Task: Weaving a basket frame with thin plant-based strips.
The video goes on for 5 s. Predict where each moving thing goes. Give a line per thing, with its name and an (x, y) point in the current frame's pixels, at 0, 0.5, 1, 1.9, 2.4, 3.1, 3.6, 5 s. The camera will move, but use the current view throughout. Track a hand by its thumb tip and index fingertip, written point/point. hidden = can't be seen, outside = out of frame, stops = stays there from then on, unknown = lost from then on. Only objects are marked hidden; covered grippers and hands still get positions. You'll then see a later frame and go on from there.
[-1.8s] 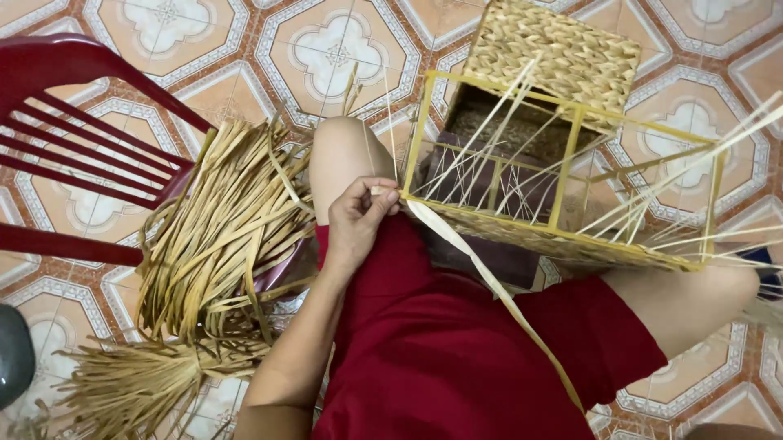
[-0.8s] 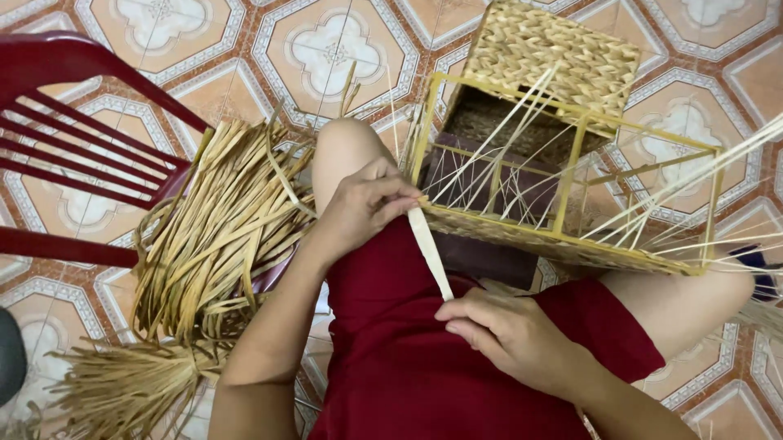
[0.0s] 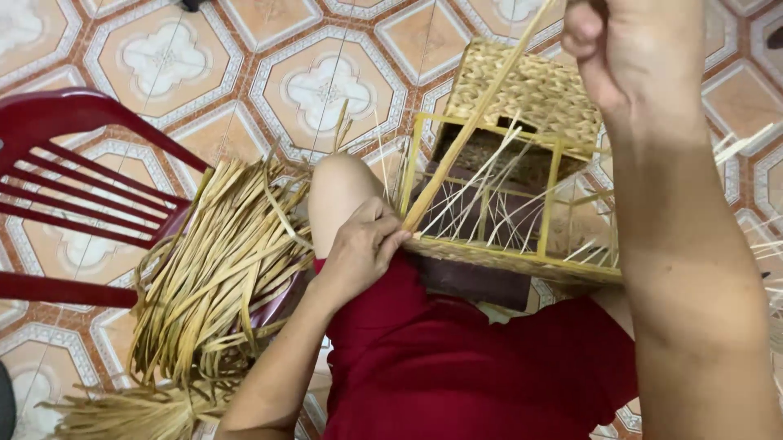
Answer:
flat dried plant strip: (477, 112) (476, 109) (457, 131) (490, 129) (501, 134) (509, 135) (511, 142) (459, 135)

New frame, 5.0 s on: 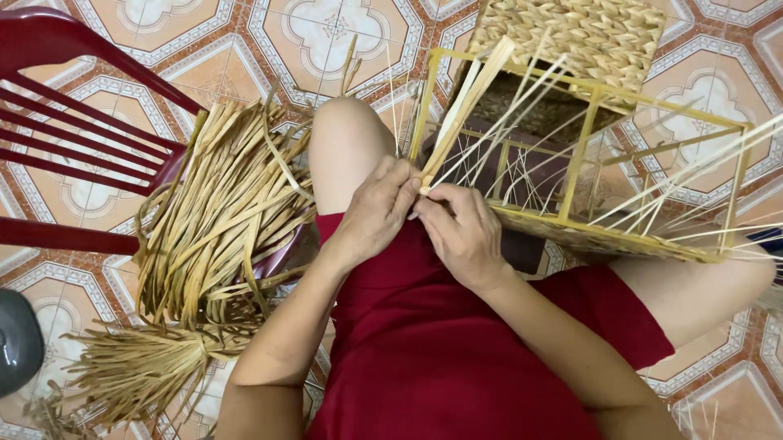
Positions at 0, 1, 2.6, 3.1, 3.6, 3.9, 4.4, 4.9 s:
flat dried plant strip: (487, 73) (524, 309) (516, 65) (504, 79) (499, 81) (502, 88) (468, 103) (500, 298)
left hand: (416, 179)/(414, 183) (419, 186)/(422, 174) (424, 180)/(421, 184) (432, 198)/(423, 178) (427, 195)/(418, 173) (426, 201)/(429, 187) (427, 174)/(416, 185) (425, 169)/(415, 178)
right hand: (423, 210)/(421, 199) (589, 361)/(547, 344) unknown

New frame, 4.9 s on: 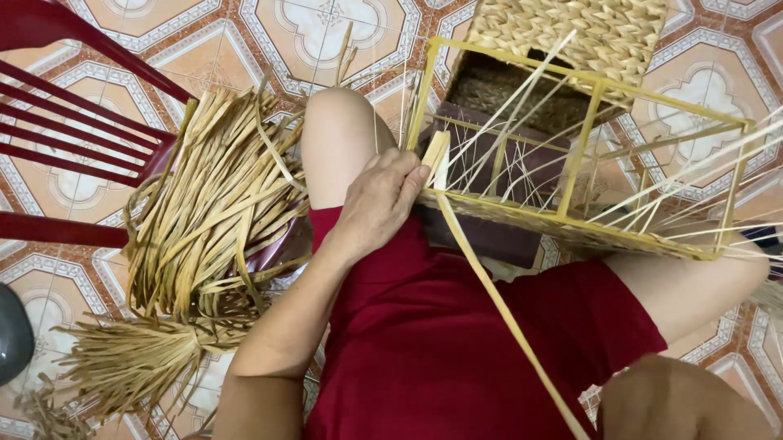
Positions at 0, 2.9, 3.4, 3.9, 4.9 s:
flat dried plant strip: (499, 299) (470, 28) (463, 64) (512, 47) (517, 72)
left hand: (423, 169)/(411, 178) (430, 172)/(423, 169) (432, 174)/(427, 172) (434, 173)/(429, 170) (427, 188)/(416, 172)

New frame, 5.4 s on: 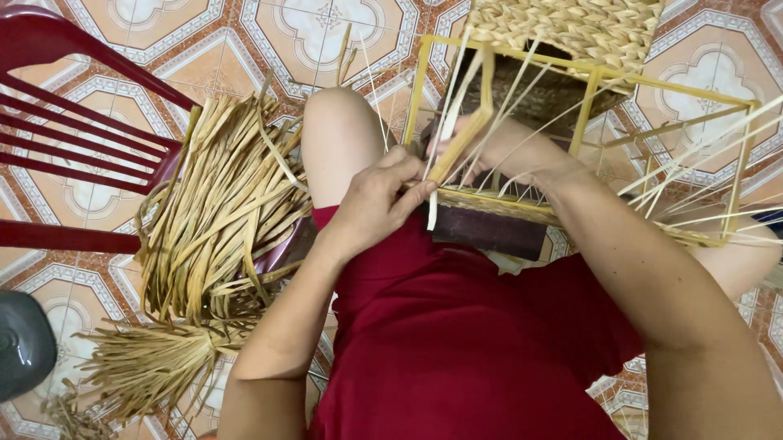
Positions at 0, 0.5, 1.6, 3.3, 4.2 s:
flat dried plant strip: (485, 86) (453, 118) (559, 290) (505, 65) (486, 57)
yellow partly woven basket frame: (577, 147) (568, 149) (569, 150) (563, 141) (569, 137)
left hand: (432, 194)/(425, 184) (427, 177)/(418, 186) (428, 175)/(415, 170) (427, 191)/(427, 163) (428, 185)/(419, 167)
right hand: (439, 148)/(432, 149) (481, 238)/(480, 217) (546, 289)/(528, 274) outside/(528, 10) (452, 105)/(446, 111)

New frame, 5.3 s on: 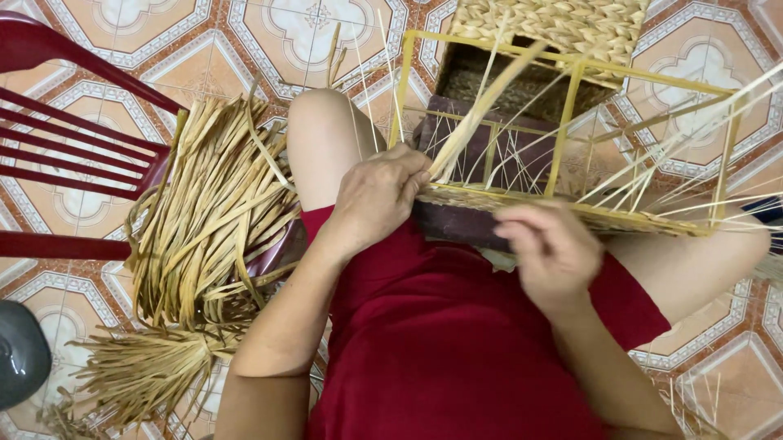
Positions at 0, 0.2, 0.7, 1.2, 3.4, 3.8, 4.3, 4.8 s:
flat dried plant strip: (495, 88) (495, 84) (452, 132) (489, 314) (497, 70) (501, 58) (489, 47) (450, 99)
right hand: (521, 214)/(521, 207) (446, 200)/(447, 190) (430, 257)/(438, 256) (440, 249)/(429, 217) outside (443, 88)/(437, 101) (435, 109)/(429, 120) (653, 86)/(648, 72)

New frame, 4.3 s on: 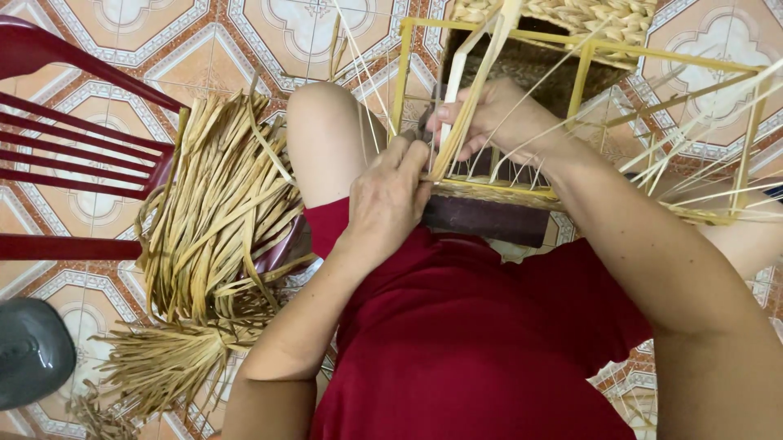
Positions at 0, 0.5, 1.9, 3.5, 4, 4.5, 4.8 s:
flat dried plant strip: (495, 43) (456, 99) (576, 265) (503, 57) (525, 62) (503, 58) (488, 59)
left hand: (427, 181)/(422, 163) (436, 171)/(424, 175) (430, 173)/(417, 167) (435, 165)/(435, 172) (447, 184)/(441, 168) (441, 185)/(429, 169) (431, 191)/(435, 164)
right hand: (441, 109)/(435, 119) (671, 80)/(665, 64) (525, 250)/(509, 247) unknown

